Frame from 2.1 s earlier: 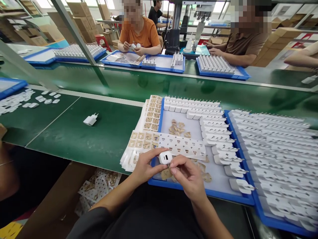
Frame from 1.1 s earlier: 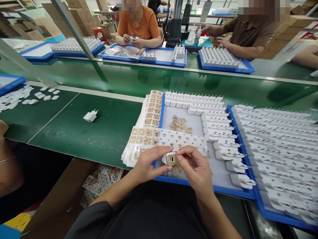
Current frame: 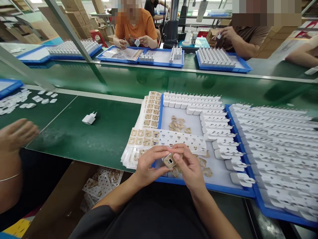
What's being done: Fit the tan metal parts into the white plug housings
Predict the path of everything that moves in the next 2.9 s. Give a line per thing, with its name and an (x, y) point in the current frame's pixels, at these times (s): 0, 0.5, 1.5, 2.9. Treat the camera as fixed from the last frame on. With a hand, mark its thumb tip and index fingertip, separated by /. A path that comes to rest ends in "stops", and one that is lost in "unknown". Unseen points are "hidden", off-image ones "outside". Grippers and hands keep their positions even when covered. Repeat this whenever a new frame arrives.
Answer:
tan square part: (169, 161) (170, 163) (173, 166) (173, 168)
left hand: (172, 167)/(170, 153) (172, 168)/(172, 156) (173, 170)/(173, 159) (172, 170)/(174, 162)
right hand: (172, 156)/(168, 151) (175, 155)/(170, 154) (177, 157)/(172, 156) (177, 160)/(176, 160)

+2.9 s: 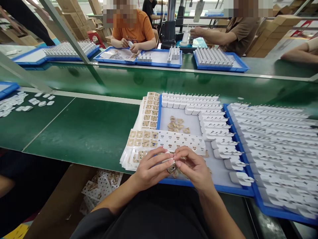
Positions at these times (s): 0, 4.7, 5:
white plug housing: (172, 164) (130, 157) (141, 162)
tan square part: (172, 169) (147, 155) (157, 159)
left hand: (171, 171)/(173, 163) (144, 163)/(149, 148) (157, 166)/(156, 150)

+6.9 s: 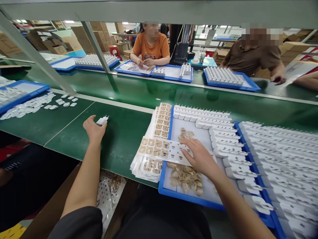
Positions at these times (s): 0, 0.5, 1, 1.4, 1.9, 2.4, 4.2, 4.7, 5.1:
white plug housing: hidden hidden hidden hidden hidden hidden (187, 158) (180, 160) (181, 162)
tan square part: hidden hidden hidden hidden (171, 147) (180, 146) hidden (186, 172) (186, 177)
white backing sheet with tan parts: (175, 151) (176, 151) (174, 154) (179, 156) (180, 155) (174, 154) (179, 151) stops
left hand: (108, 122)/(100, 117) (165, 143)/(168, 136) (168, 145)/(169, 137) (170, 149)/(172, 139) (169, 151)/(173, 140) (177, 148)/(177, 143) (188, 164)/(184, 149) (182, 170)/(178, 153) (181, 169)/(176, 158)
right hand: (183, 149)/(180, 145) (175, 142)/(171, 140) (169, 144)/(167, 145) (175, 147)/(174, 149) (174, 151)/(173, 146) (183, 146)/(182, 144) (217, 181)/(215, 181) (188, 176)/(189, 178) (191, 171)/(191, 172)

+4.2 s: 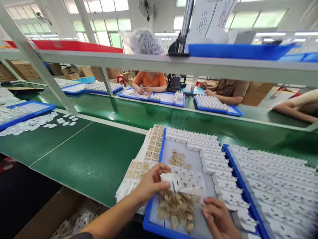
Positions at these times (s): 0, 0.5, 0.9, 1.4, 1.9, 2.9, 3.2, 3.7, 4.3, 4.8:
white plug housing: (171, 181) (165, 181) (167, 184) (166, 188) (166, 188) (165, 186) (166, 185) (168, 189) (168, 192) (169, 194)
tan square part: hidden (169, 197) (169, 203) (170, 191) (169, 190) (165, 192) (165, 191) (167, 197) (168, 200) (169, 201)
left hand: (171, 187)/(170, 171) (166, 195)/(164, 176) (166, 195)/(163, 181) (166, 198)/(167, 182) (167, 198)/(167, 182) (165, 195)/(164, 184) (165, 197)/(161, 187) (166, 198)/(164, 191) (166, 199)/(165, 196) (166, 200)/(167, 197)
right hand: (204, 210)/(203, 210) (172, 202)/(171, 204) (175, 196)/(174, 198) (176, 186)/(175, 186) (176, 185)/(176, 186) (168, 186)/(172, 178) (169, 188)/(166, 181) (170, 186)/(167, 186) (171, 189)/(168, 188) (172, 190)/(169, 190)

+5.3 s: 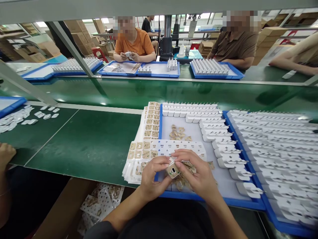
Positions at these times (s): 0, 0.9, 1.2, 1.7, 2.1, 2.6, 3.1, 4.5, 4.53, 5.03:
white plug housing: (173, 169) (89, 135) (88, 136) (88, 136) hidden hidden hidden hidden hidden hidden
tan square part: hidden hidden hidden (158, 159) (153, 163) (160, 166) (160, 165) (185, 181) (184, 184) hidden
white backing sheet with tan parts: (166, 150) (166, 150) (166, 151) (166, 153) (165, 156) (172, 159) (178, 157) (171, 152) stops
left hand: (172, 174)/(169, 167) (93, 136)/(82, 135) (109, 134)/(100, 127) (155, 155)/(157, 147) (159, 159)/(161, 147) (162, 162)/(165, 148) (163, 165)/(165, 148) (183, 152)/(185, 145) (187, 154)/(190, 147) (259, 199)/(265, 204)
right hand: (178, 162)/(174, 162) (185, 161)/(181, 160) (169, 146)/(164, 140) (172, 143)/(166, 140) (162, 158)/(159, 159) (168, 159)/(166, 162) (167, 160)/(167, 161) (193, 184)/(189, 187) (193, 185)/(190, 188) (198, 198)/(195, 200)

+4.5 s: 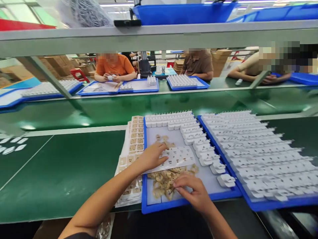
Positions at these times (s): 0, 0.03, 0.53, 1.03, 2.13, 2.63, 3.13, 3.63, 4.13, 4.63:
white plug housing: (226, 181) (226, 181) (223, 175) (220, 168) (156, 169) (156, 176) (156, 176) (155, 176) (155, 176) (156, 173)
tan square part: (171, 186) (171, 189) hidden hidden (160, 188) (161, 175) (160, 175) (159, 176) (158, 177) (157, 175)
left hand: (167, 158)/(169, 151) (172, 159)/(174, 152) (232, 185)/(240, 189) (217, 173)/(221, 164) (159, 178)/(157, 158) (160, 185)/(159, 166) (161, 185)/(160, 167) (161, 185)/(160, 167) (161, 184)/(158, 168) (159, 183)/(152, 170)
right hand: (177, 186)/(174, 189) (178, 187)/(175, 190) (184, 198)/(181, 202) unknown

